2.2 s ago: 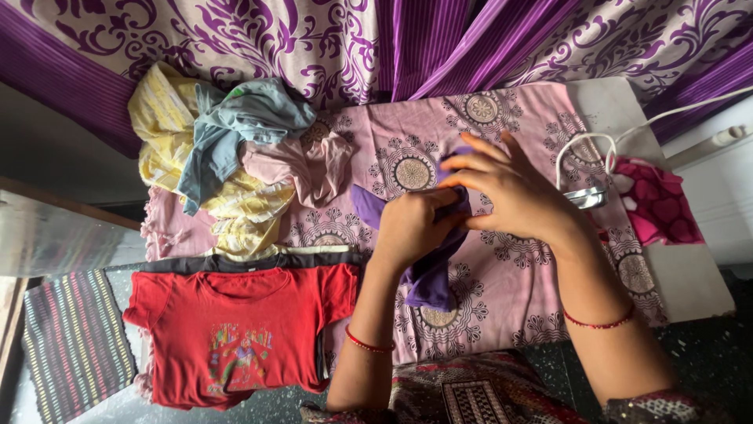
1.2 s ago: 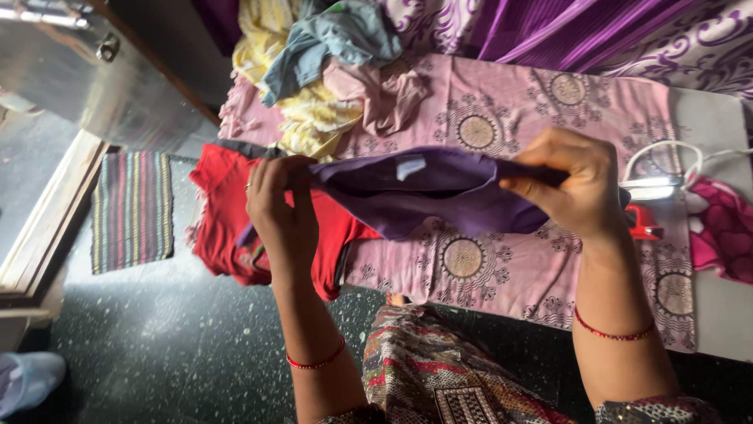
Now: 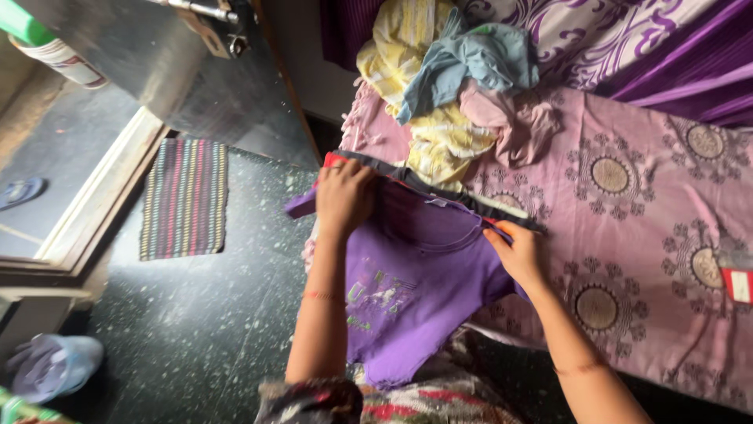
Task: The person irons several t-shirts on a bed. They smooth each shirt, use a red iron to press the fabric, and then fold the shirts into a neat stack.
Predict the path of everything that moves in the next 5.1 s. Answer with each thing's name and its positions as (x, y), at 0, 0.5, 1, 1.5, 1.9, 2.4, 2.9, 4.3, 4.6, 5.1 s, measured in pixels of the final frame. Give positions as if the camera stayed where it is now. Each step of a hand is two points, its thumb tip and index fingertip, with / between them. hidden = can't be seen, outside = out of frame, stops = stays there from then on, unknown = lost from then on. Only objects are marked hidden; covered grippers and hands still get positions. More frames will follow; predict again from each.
purple t-shirt: (412, 283) (410, 251) (404, 260) (401, 243) stops
light pink t-shirt: (511, 122) (511, 122) (511, 122) (511, 122) (511, 122) (511, 123) (532, 114) (729, 152) (636, 206) (616, 215)
left hand: (372, 181)/(372, 174) (363, 196)/(352, 179) (326, 169)/(322, 167) (442, 219)/(426, 193) (484, 164)/(484, 152) (507, 139)/(494, 103) (525, 122)/(532, 95) (671, 178)/(680, 175) (592, 256)/(588, 251) (590, 296)/(607, 279)
right hand: (485, 228)/(492, 225) (494, 243)/(499, 230) (504, 243)/(506, 236) (477, 243)/(479, 234) (505, 167)/(515, 153) (519, 145)/(516, 137) (579, 136)/(580, 117) outside (705, 271)/(686, 269) (650, 306)/(633, 278)

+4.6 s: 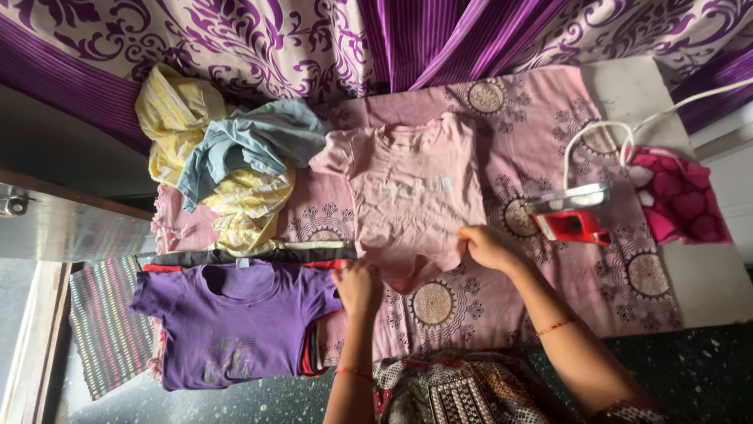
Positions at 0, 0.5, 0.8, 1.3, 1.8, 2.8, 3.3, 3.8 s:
light pink t-shirt: (412, 198) (418, 203) (423, 218) (423, 241) (414, 236) (415, 235) (430, 233) (430, 233)
left hand: (371, 272)/(372, 266) (410, 293)/(418, 272) (414, 309)/(425, 299) (436, 180)/(435, 173) (376, 171)/(391, 161) (336, 174)/(317, 173) (408, 259)/(394, 231) (407, 327)/(414, 305)
right hand: (469, 241)/(457, 244) (454, 284)/(436, 263) (459, 296)/(455, 288) (461, 169)/(486, 153) (415, 197)/(416, 173) (441, 165)/(462, 138) (437, 237)/(463, 208) (447, 323)/(447, 283)

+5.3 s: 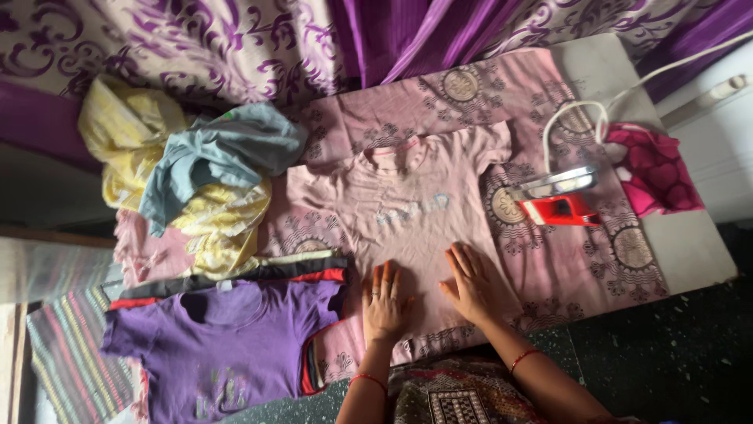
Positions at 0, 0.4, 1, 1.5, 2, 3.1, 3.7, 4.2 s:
red iron with white cord: (557, 197) (557, 197) (514, 192) (439, 247) (431, 242) (392, 246) (382, 234) (372, 240)
left hand: (413, 296)/(396, 267) (543, 236)/(534, 213) (538, 206)/(520, 192) (443, 223)/(444, 234) (398, 289)/(386, 268) (367, 289)/(353, 278) (378, 300)/(357, 286) (363, 311)/(349, 307)
right hand: (440, 283)/(450, 251) (544, 220)/(565, 213) (523, 191)/(513, 188) (437, 239)/(444, 234) (416, 229)/(436, 207) (379, 245)/(379, 231) (364, 229)/(367, 220) (350, 227)/(360, 228)

